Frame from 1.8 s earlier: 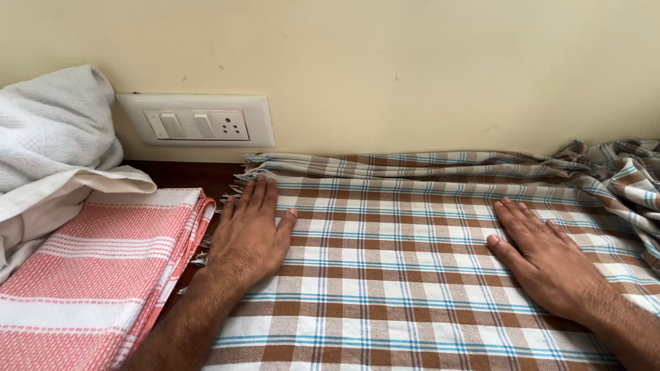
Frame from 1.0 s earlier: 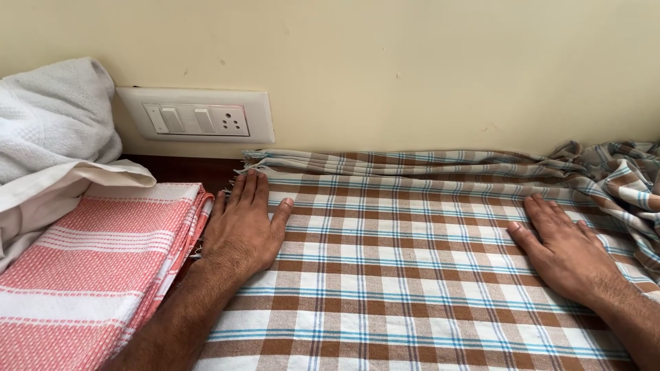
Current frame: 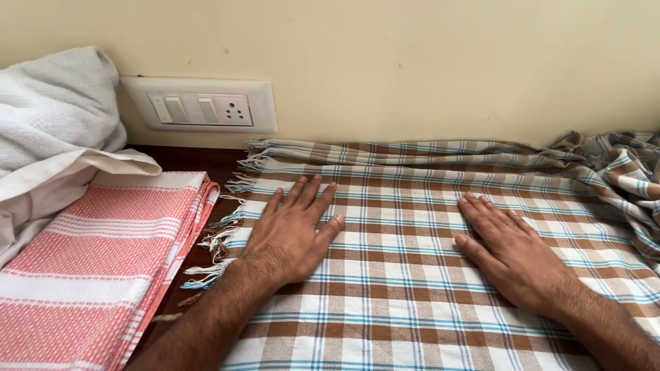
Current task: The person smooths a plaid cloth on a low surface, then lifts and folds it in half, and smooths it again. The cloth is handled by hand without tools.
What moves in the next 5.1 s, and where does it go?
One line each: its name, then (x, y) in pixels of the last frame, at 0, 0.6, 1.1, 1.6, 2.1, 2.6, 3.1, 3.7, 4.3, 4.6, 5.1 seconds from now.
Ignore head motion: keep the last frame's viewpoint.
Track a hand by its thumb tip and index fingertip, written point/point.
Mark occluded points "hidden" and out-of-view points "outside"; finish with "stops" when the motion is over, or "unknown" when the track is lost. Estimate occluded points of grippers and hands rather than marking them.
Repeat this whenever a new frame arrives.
left hand: (342, 219)/(330, 186) (310, 204)/(292, 173) (301, 199)/(282, 168) (295, 199)/(268, 168) (297, 197)/(271, 166) (297, 197)/(270, 166) (344, 204)/(329, 175) (359, 228)/(345, 187) (311, 198)/(283, 168) (297, 198)/(276, 165) (338, 210)/(327, 182)
right hand: (463, 241)/(464, 199) (486, 235)/(490, 197) (501, 227)/(508, 192) (516, 222)/(534, 196) (528, 217)/(542, 189) (547, 221)/(549, 195) (549, 211)/(547, 193) (476, 210)/(499, 181) (417, 227)/(428, 192) (434, 222)/(444, 191) (433, 219)/(446, 190)

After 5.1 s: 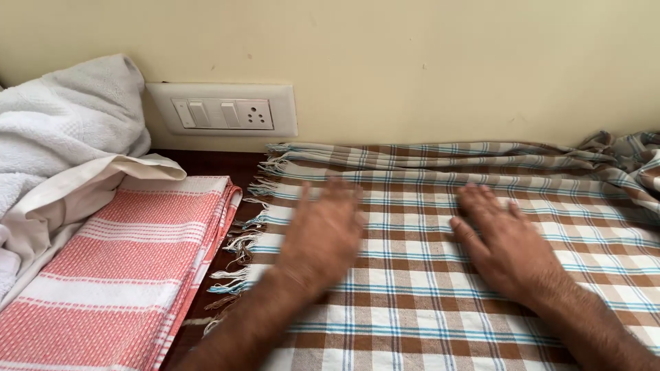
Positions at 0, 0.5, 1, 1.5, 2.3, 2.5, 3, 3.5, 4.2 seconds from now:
left hand: (361, 214)/(349, 185) (368, 227)/(352, 189) (330, 208)/(307, 176) (326, 206)/(305, 173) (320, 200)/(302, 168) (321, 198)/(302, 166) (385, 215)/(373, 179) (366, 232)/(344, 192) (329, 207)/(300, 175)
right hand: (459, 222)/(471, 191) (430, 248)/(434, 202) (449, 241)/(456, 199) (474, 233)/(484, 195) (495, 239)/(519, 205) (503, 235)/(521, 203) (486, 235)/(490, 189) (486, 247)/(488, 206) (505, 241)/(509, 204)

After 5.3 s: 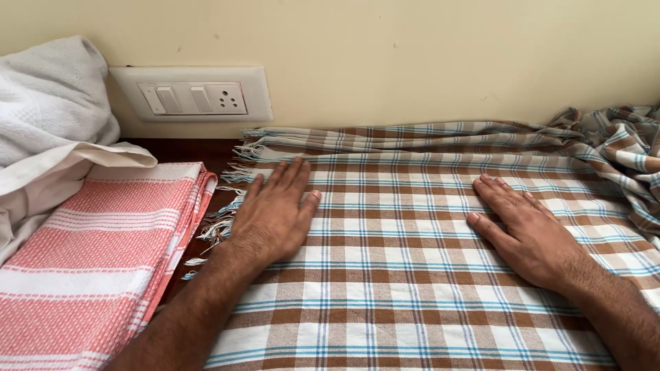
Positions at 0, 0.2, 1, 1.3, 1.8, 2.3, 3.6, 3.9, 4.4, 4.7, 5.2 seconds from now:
left hand: (319, 195)/(305, 164) (308, 189)/(291, 159) (301, 189)/(285, 158) (301, 189)/(285, 158) (368, 210)/(356, 185) (356, 224)/(348, 187) (306, 192)/(285, 156) (312, 195)/(288, 162) (309, 193)/(281, 161) (305, 193)/(280, 164) (298, 178)/(277, 149)
right hand: (478, 218)/(481, 182) (484, 218)/(487, 182) (522, 204)/(537, 177) (536, 200)/(566, 179) (454, 229)/(462, 191) (446, 238)/(450, 198) (482, 221)/(486, 187) (498, 215)/(504, 180) (551, 197)/(570, 180) (560, 202)/(580, 183) (554, 188)/(574, 169)

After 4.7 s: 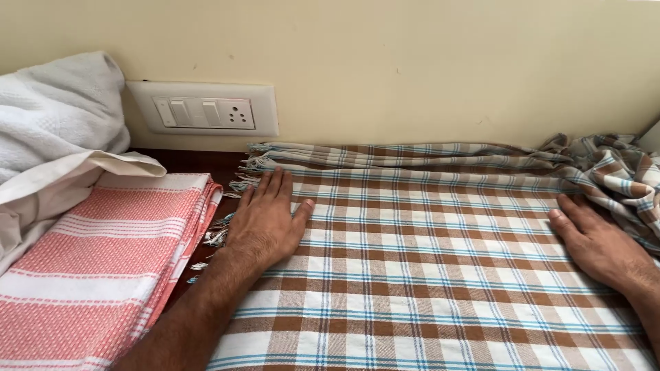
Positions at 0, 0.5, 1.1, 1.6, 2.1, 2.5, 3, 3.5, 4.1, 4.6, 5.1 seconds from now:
brown, white and blue plaid cloth: (422, 256) (420, 248) (417, 248) (414, 246) (418, 249) (413, 253) (412, 251) (417, 243) (410, 235) (414, 241) (412, 242)
left hand: (308, 202)/(284, 173) (301, 187)/(281, 158) (303, 182)/(282, 155) (345, 203)/(336, 183) (348, 212)/(330, 176) (351, 212)/(329, 166) (380, 219)/(372, 184) (335, 199)/(321, 170) (301, 189)/(281, 161) (292, 187)/(265, 161) (356, 224)/(350, 190)
right hand: (550, 216)/(568, 198) (544, 203)/(563, 185) (536, 197)/(556, 179) (467, 220)/(469, 181) (476, 231)/(477, 191) (476, 228)/(480, 184) (393, 219)/(388, 189) (421, 216)/(422, 185) (437, 212)/(438, 182) (452, 212)/(455, 183) (409, 231)/(405, 194)

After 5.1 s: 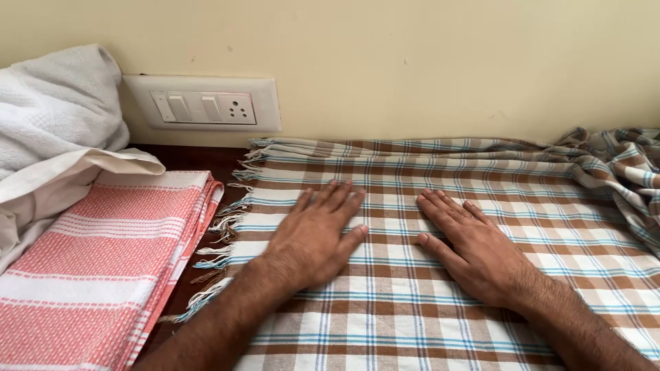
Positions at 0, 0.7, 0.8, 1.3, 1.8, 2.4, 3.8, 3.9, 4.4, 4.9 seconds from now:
left hand: (366, 229)/(360, 192) (328, 203)/(311, 168) (325, 201)/(308, 167) (336, 200)/(315, 165) (365, 227)/(356, 189) (339, 212)/(325, 177) (316, 191)/(295, 165) (338, 199)/(323, 171) (355, 226)/(347, 189) (326, 207)/(311, 173)
right hand: (424, 237)/(419, 196) (444, 225)/(446, 187) (448, 224)/(451, 187) (450, 218)/(455, 181) (422, 240)/(418, 199) (436, 235)/(436, 195) (457, 226)/(465, 192) (452, 228)/(455, 189) (437, 240)/(436, 199) (448, 236)/(450, 196)

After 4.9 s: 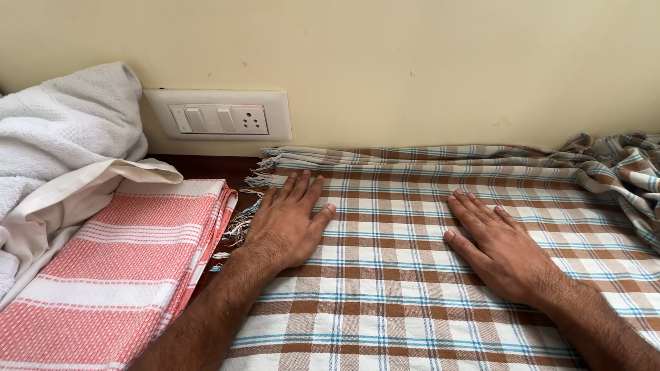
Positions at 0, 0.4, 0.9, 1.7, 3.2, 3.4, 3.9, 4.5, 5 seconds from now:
left hand: (333, 209)/(318, 177) (325, 205)/(309, 175) (324, 204)/(304, 174) (332, 203)/(311, 171) (328, 207)/(306, 174) (325, 204)/(300, 172) (319, 203)/(295, 171) (313, 199)/(289, 169) (313, 199)/(288, 171)
right hand: (452, 236)/(453, 197) (460, 232)/(461, 194) (467, 224)/(476, 192) (475, 217)/(478, 191) (485, 217)/(495, 188) (492, 213)/(504, 187) (514, 209)/(530, 186) (541, 206)/(562, 190) (566, 207)/(589, 193)

